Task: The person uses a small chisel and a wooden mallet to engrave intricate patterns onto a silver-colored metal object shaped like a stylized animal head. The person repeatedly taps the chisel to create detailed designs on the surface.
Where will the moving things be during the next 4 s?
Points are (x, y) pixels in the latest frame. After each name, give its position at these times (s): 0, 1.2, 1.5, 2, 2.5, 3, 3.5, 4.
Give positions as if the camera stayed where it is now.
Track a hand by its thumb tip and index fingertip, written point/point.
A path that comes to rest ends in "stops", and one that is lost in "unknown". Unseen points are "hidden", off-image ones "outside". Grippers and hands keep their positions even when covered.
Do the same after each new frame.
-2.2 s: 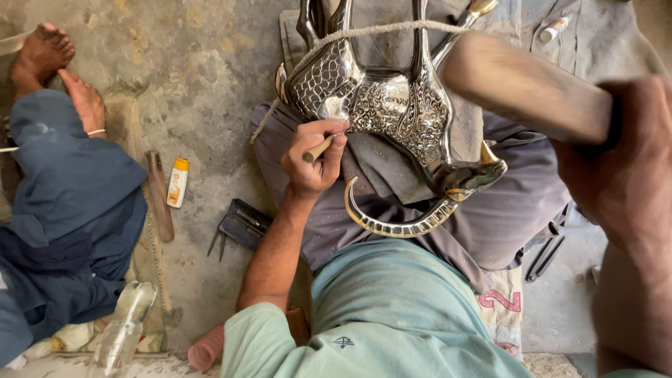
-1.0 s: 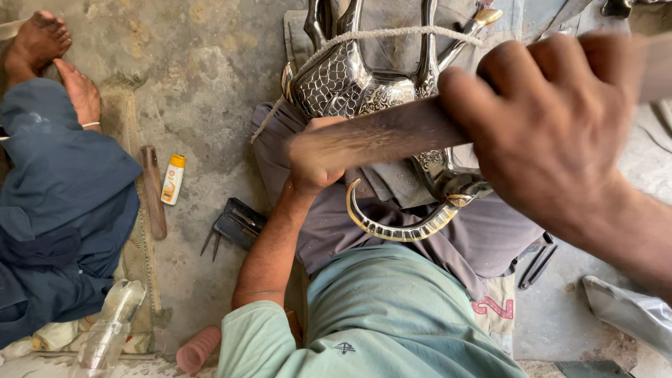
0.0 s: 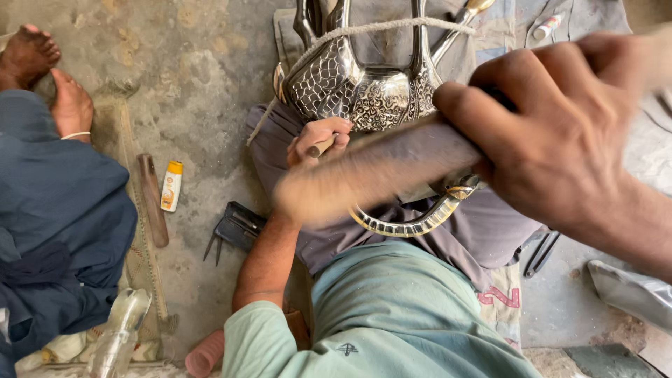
wooden mallet stick: (462, 136) (460, 111) (403, 153) (479, 101) (482, 92) (476, 80) (460, 94) (599, 137)
small chisel: (322, 145) (342, 136) (347, 134) hidden hidden hidden hidden (285, 181)
left hand: (352, 137)/(335, 127) (357, 133)/(345, 140) (350, 134)/(341, 137) (355, 135)/(345, 136) (356, 135)/(342, 128) (355, 133)/(340, 128) (337, 132)/(318, 131) (297, 177)/(284, 172)
right hand: (471, 99)/(474, 84) (404, 124)/(407, 101) (416, 120)/(410, 94) (431, 108)/(420, 90) (434, 96)/(439, 79) (388, 96)/(397, 87) (406, 115)/(409, 88) (562, 166)/(578, 162)

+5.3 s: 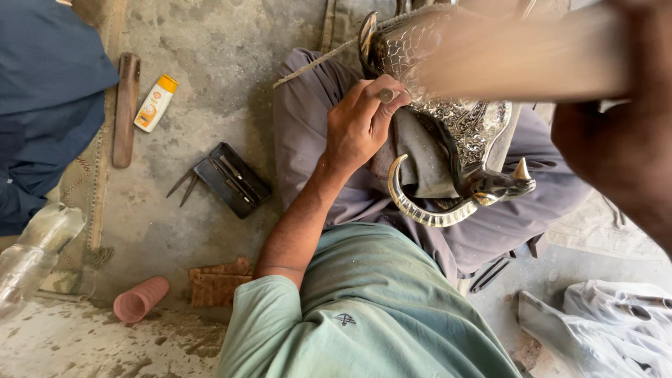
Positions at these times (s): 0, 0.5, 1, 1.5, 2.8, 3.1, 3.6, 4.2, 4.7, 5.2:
wooden mallet stick: (567, 55) (512, 69) (543, 48) (516, 62) (503, 85) (502, 97) (506, 112) (510, 93) (440, 70) (508, 82)
small chisel: (387, 96) (385, 92) (383, 88) (372, 95) hidden hidden hidden (353, 85) (346, 88) (338, 92)
left hand: (403, 99)/(395, 86) (404, 97)/(393, 84) (399, 99)/(390, 84) (399, 94)/(384, 86) (377, 101)/(378, 86) (382, 101)/(379, 90) (384, 98)/(384, 81) (384, 87)/(373, 79) (381, 94)/(366, 110) (368, 90)/(348, 72)
right hand: (580, 69)/(568, 45) (585, 66)/(569, 27) (590, 73)/(559, 25) (571, 65)/(526, 20) (565, 93)/(530, 58) (567, 90)/(536, 59) (572, 113)/(547, 63) (562, 102)/(544, 48) (521, 86)/(488, 51) (558, 110)/(545, 89)

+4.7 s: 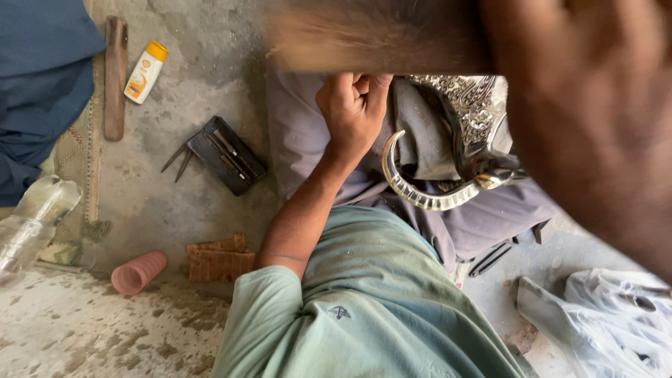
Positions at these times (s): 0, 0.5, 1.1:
wooden mallet stick: (452, 34) (530, 51) (516, 63)
left hand: (385, 64)/(368, 82) (369, 59)/(348, 37) (387, 40)/(374, 20)
right hand: (546, 55)/(511, 9) (585, 85)/(573, 60) (549, 79)/(550, 91)

